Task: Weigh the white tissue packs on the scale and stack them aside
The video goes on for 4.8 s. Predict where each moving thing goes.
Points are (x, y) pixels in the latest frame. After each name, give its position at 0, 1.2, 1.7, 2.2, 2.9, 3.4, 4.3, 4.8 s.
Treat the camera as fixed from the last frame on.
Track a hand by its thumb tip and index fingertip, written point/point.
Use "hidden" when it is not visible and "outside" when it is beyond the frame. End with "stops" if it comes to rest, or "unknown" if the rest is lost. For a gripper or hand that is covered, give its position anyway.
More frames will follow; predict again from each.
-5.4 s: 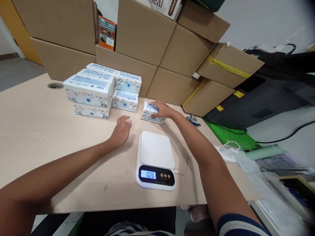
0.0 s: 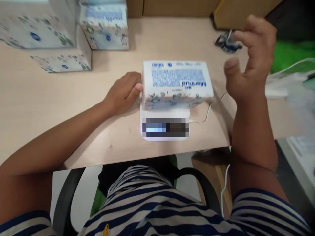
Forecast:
white tissue pack: (177, 84) (100, 11) (94, 4) stops
white tissue pack: (34, 24) (34, 24) (34, 24) (34, 24) (34, 24) (34, 24) (26, 22) outside
right hand: (227, 66)/(230, 30) (91, 32)/outside (148, 57)/outside (198, 63)/(197, 43) (217, 58)/(217, 32) (187, 66)/(168, 69) (17, 7)/(63, 5) unknown

